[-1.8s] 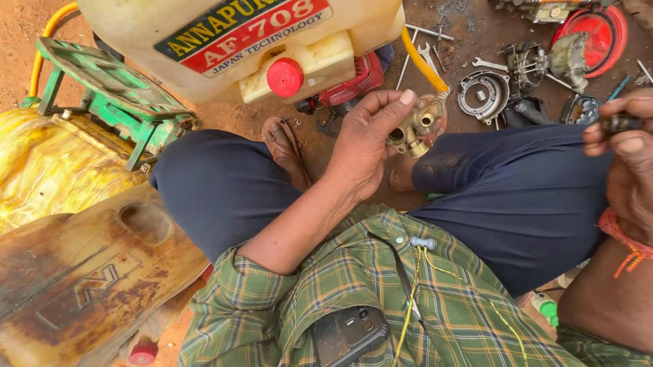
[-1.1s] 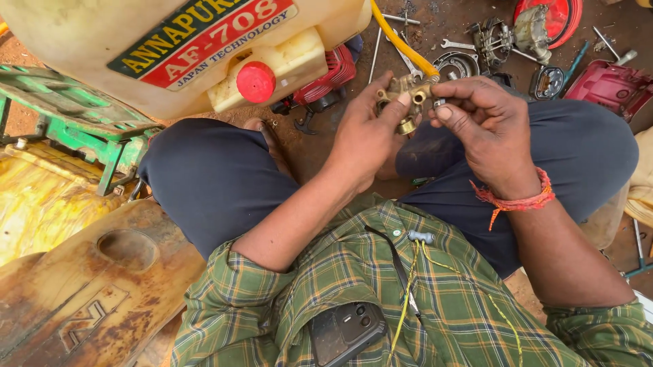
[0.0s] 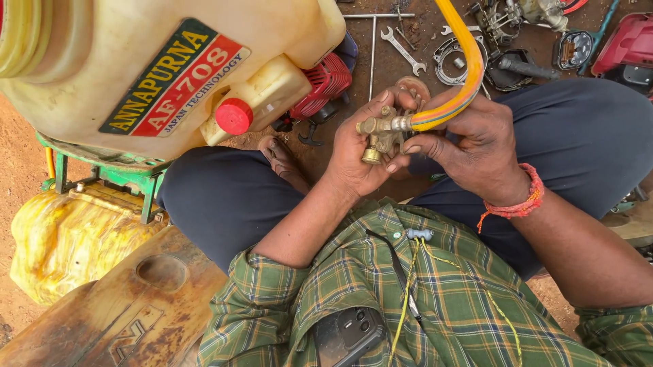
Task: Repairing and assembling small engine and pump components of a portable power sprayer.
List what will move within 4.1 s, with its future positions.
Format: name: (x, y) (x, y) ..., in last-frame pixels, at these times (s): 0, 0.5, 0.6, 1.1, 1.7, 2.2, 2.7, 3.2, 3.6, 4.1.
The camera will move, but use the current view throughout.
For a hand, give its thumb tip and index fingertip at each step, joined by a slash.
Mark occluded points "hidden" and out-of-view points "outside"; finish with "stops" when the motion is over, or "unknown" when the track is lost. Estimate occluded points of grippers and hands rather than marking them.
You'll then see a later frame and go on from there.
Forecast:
brass pump valve body: (380, 141) (391, 143) (394, 135) (397, 134) (403, 109) (398, 102) (399, 105) (398, 106) (394, 104) (402, 114)
yellow hose with brass fitting: (473, 63) (480, 80) (480, 77) (488, 75) (478, 65) (467, 54) (465, 66) (461, 68) (458, 68) (473, 70)
left hand: (379, 93)/(406, 107) (391, 107)/(404, 92) (392, 100)/(405, 83) (401, 91)/(421, 61) (432, 133)/(405, 71) (416, 120)/(404, 84) (416, 125)/(409, 89) (422, 128)/(408, 91) (422, 125)/(405, 91) (388, 113)/(398, 76)
right hand: (411, 144)/(417, 120) (418, 137)/(412, 110) (422, 135)/(410, 108) (432, 130)/(421, 115) (431, 110)/(424, 94) (431, 116)/(414, 96) (426, 119)/(417, 100) (427, 125)/(420, 102) (438, 112)/(420, 98) (433, 110)/(424, 98)

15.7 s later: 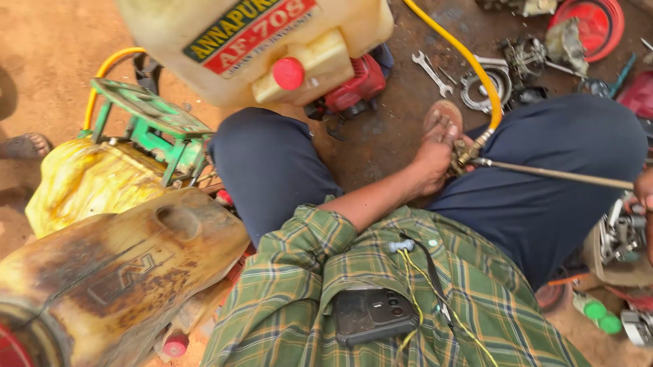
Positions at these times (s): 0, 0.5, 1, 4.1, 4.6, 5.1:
brass pump valve body: (460, 159) (470, 180) (448, 136) (455, 136) (428, 139) (455, 143)
yellow hose with brass fitting: (470, 59) (493, 85) (497, 67) (556, 92) (491, 79) (459, 72)
left hand: (453, 124)/(466, 125) (480, 141)/(488, 154) (435, 92)/(461, 109) (471, 109)/(471, 109) (434, 114)/(446, 108) (476, 160)/(470, 99)

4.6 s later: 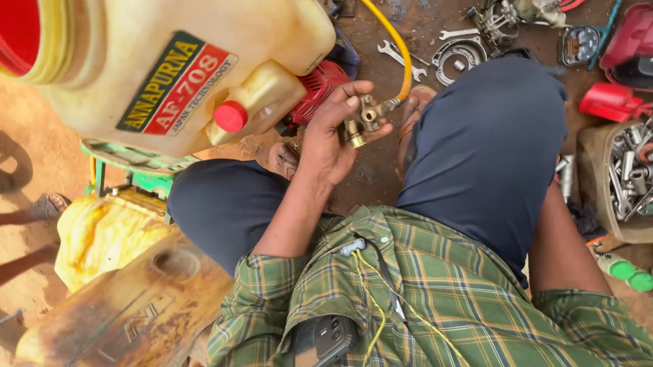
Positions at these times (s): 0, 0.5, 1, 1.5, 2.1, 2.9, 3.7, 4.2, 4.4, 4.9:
brass pump valve body: (359, 124) (376, 126) (367, 126) (381, 116) (391, 122) (383, 127) (360, 115) (361, 117) (358, 115) (348, 117)
yellow hose with brass fitting: (400, 43) (279, 80) (257, 83) (260, 116) (285, 124) (308, 111) (278, 66) (262, 71) (275, 71) (348, 50)
small dark bolt: hidden (402, 110) (402, 109) hidden hidden (431, 87) hidden hidden hidden hidden
left hand: (354, 100)/(370, 87) (402, 137)/(375, 78) (394, 136)/(359, 73) (408, 132)/(375, 69) (414, 143)/(392, 82) (385, 102)/(396, 99) (342, 88)/(357, 75) (333, 85)/(366, 68) (325, 85)/(366, 66) (313, 82)/(361, 81)
right hand: (541, 108)/(534, 109) (395, 113)/(399, 102) (385, 109)/(390, 102) (414, 99)/(414, 95) (414, 106)/(419, 103) (415, 99)/(416, 92) (376, 110)/(391, 110) (383, 110)/(375, 68) (393, 91)/(394, 74) (426, 81)/(439, 63)

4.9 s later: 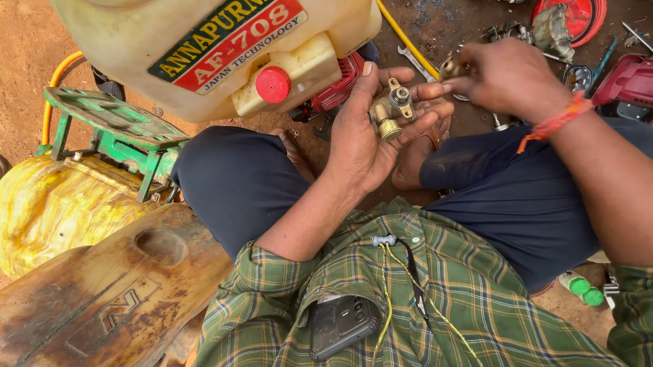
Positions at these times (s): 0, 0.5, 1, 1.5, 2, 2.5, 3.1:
brass pump valve body: (391, 111) (363, 94) (366, 97) (390, 112) (387, 120) (347, 125) (245, 197)
yellow hose with brass fitting: (406, 41) (476, 36) (446, 34) stops
small dark valve insert: (401, 95) (371, 79) (375, 82) (396, 96) (390, 105) (435, 112) (458, 102)
left hand: (362, 70)/(410, 76) (333, 57)/(366, 59) (352, 64)/(370, 51) (377, 75)/(395, 72) (375, 82)/(388, 79) (338, 91)/(327, 70) (248, 180)/(235, 169)
right hand: (453, 89)/(467, 74) (389, 126)/(391, 117) (406, 65)/(410, 55) (395, 108)/(397, 78) (392, 110)/(399, 95) (449, 121)/(448, 96) (474, 116)/(472, 115)

